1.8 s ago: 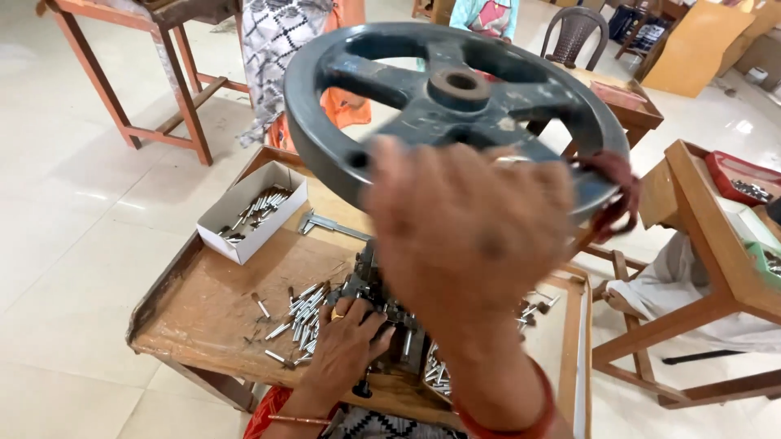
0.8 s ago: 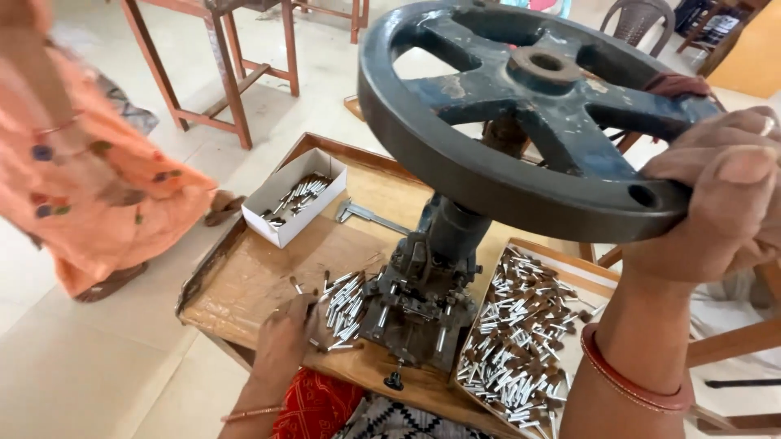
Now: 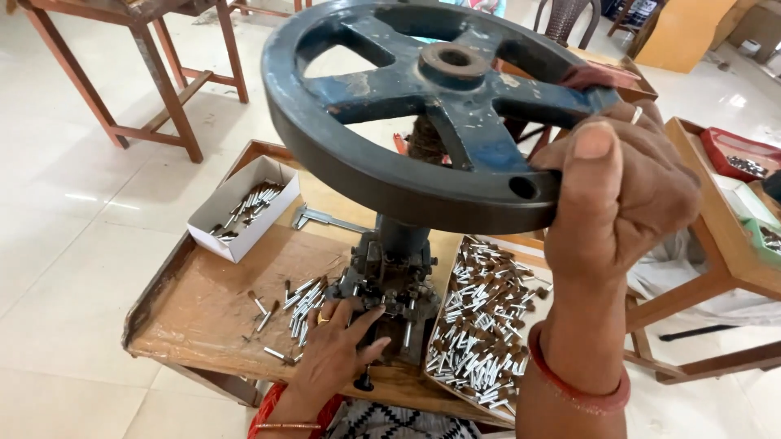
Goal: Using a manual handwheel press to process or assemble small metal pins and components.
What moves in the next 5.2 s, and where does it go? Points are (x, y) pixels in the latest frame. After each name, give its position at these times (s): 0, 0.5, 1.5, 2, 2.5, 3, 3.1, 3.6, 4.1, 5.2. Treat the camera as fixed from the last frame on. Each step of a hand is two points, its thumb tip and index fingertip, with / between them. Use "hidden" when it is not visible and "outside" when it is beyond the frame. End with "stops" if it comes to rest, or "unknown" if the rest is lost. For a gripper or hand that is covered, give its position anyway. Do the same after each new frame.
blue press handwheel: (451, 76) (440, 78) (440, 81) (449, 83) (434, 87) (443, 80) (446, 78) (444, 82) (447, 83) (438, 95)
left hand: (386, 345)/(380, 307) (385, 324)/(400, 316) (378, 321)/(373, 315) (386, 345)/(378, 313) (411, 335)/(429, 323) (290, 308)/(281, 305) (286, 305)/(278, 304) (395, 336)/(369, 302) (379, 344)/(380, 305) (436, 368)/(422, 362)
right hand: (604, 128)/(554, 175) (620, 137)/(559, 158) (630, 131)/(565, 166) (593, 147)/(548, 188) (618, 125)/(554, 161) (610, 134)/(554, 165) (605, 136)/(556, 168) (625, 135)/(556, 173) (630, 127)/(559, 166) (621, 142)/(567, 175)

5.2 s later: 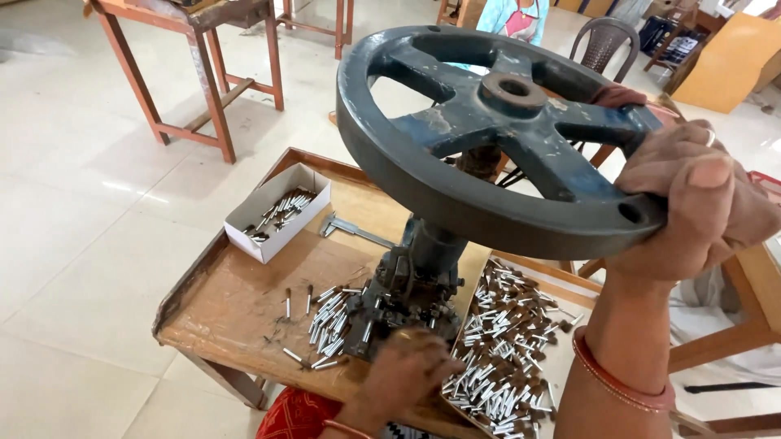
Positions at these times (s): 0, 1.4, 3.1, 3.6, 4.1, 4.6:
blue press handwheel: (511, 104) (532, 88) (524, 101) (520, 73) (538, 86) (546, 83)
left hand: (462, 373)/(447, 367) (418, 354)/(405, 304) (293, 324)/(286, 318) (302, 306)/(300, 299) (402, 323)/(400, 317) (423, 353)/(411, 309)
right hand: (705, 165)/(636, 194) (718, 156)/(618, 184) (572, 180)/(559, 180) (667, 168)/(599, 183) (753, 155)/(655, 175) (747, 151)/(642, 178)

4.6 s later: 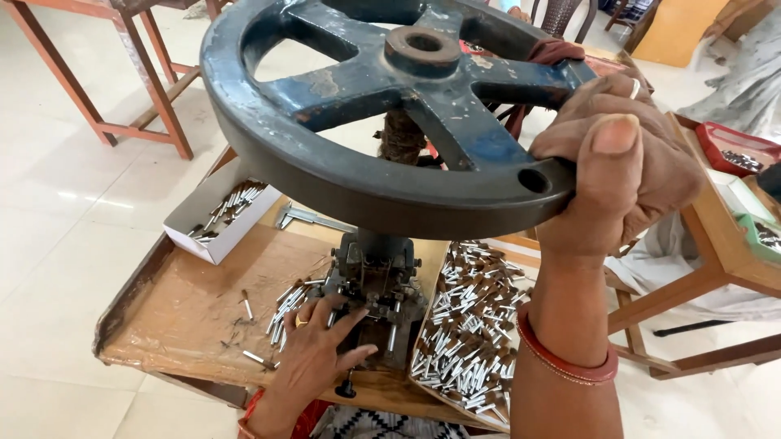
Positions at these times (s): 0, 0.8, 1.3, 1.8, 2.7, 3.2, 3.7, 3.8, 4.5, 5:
blue press handwheel: (422, 65) (413, 70) (412, 77) (414, 75) (378, 73) (418, 65) (412, 70) (411, 74) (434, 87) (415, 71)
metal pin with brown tip: (371, 305) (432, 319) hidden hidden hidden hidden hidden hidden hidden hidden
metal pin with brown tip: hidden hidden hidden (362, 315) (358, 310) (356, 307) (420, 324) hidden hidden hidden
left hand: (375, 352)/(361, 308) (418, 340)/(426, 324) (272, 302)/(266, 302) (365, 324)/(357, 316) (365, 329)/(357, 315) (389, 342)/(387, 331) (396, 347)/(414, 328) (425, 352)/(428, 343) (309, 290)/(313, 277) (369, 327)/(357, 309)
right hand: (614, 124)/(538, 159) (602, 133)/(539, 168) (585, 149)/(528, 169) (602, 133)/(559, 160) (458, 161)/(442, 177) (605, 129)/(542, 168) (594, 133)/(527, 162) (588, 137)/(524, 162) (630, 150)/(581, 158) (614, 126)/(555, 160)

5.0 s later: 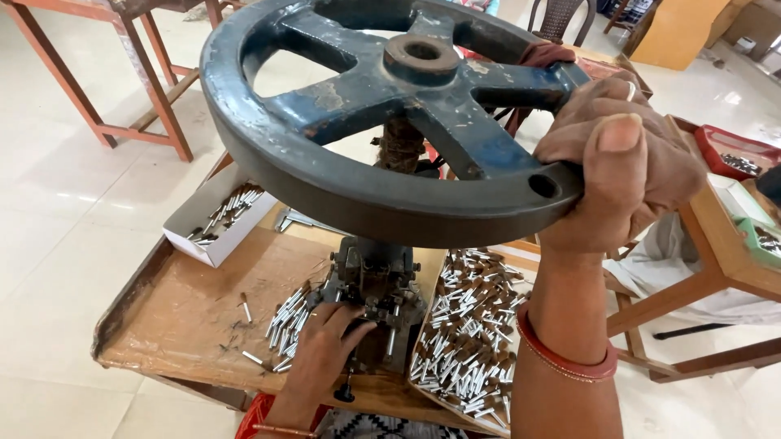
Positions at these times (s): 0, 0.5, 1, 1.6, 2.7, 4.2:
left hand: (369, 329)/(357, 310) (373, 342)/(363, 312) (378, 342)/(390, 322) (258, 339)/(251, 336) (372, 358)/(364, 313) (276, 313)/(273, 309)
right hand: (620, 129)/(559, 162) (546, 147)/(507, 181) (567, 138)/(512, 162) (577, 169)/(537, 173) (623, 129)/(547, 173) (614, 152)/(553, 180)

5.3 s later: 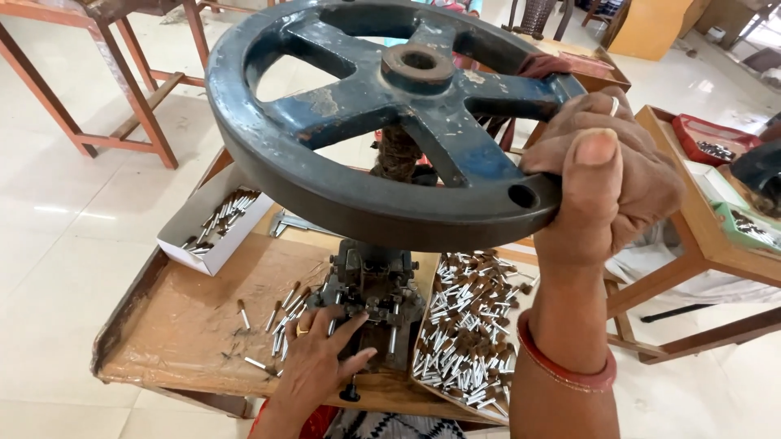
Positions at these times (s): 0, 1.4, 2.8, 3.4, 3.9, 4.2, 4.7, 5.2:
blue press handwheel: (416, 79) (415, 83) (373, 70) (402, 71) (416, 63) (404, 63) (415, 80) (425, 59)
metal pin with brown tip: hidden hidden hidden hidden (353, 316) (370, 317) (400, 319) (432, 322)
left hand: (375, 354)/(361, 315) (282, 330)/(278, 327) (369, 328)/(356, 316) (282, 304)/(278, 311) (341, 330)/(340, 323) (371, 336)/(348, 306) (373, 338)/(364, 317) (423, 342)/(428, 332)
right hand: (599, 142)/(535, 179) (607, 125)/(550, 154) (434, 156)/(431, 173) (564, 137)/(507, 163) (629, 114)/(571, 139) (614, 108)/(546, 141) (332, 128)/(379, 183) (617, 121)/(572, 150)

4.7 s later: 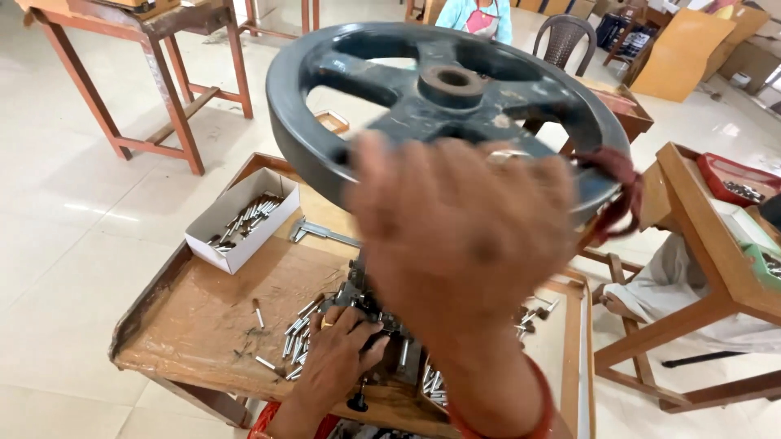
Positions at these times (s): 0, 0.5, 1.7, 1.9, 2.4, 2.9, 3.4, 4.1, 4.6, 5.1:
blue press handwheel: (450, 94) (456, 75) (439, 72) (445, 73) (438, 93) (466, 70) (428, 73) (449, 83) (437, 76) (451, 69)
metal pin with brown tip: (414, 329) (446, 333) hidden hidden hidden hidden hidden hidden hidden hidden
metal pin with brown tip: hidden hidden (381, 309) (384, 310) (385, 310) (387, 310) (391, 324) hidden hidden hidden
left hand: (387, 345)/(378, 324) (436, 353)/(442, 343) (385, 354)/(370, 312) (385, 358)/(374, 314) (385, 343)/(377, 327) (455, 366)/(457, 350) (378, 342)/(396, 324) (294, 311)/(290, 306) (389, 340)/(369, 313) (385, 363)/(377, 319)
right hand: (370, 135)/(409, 189) (645, 140)/(598, 167) (642, 122)/(569, 150) (653, 117)/(575, 156) (353, 140)/(400, 197) (662, 140)/(595, 175) (616, 139)/(551, 159) (633, 142)/(564, 170) (654, 121)/(575, 154) (661, 134)/(600, 142)

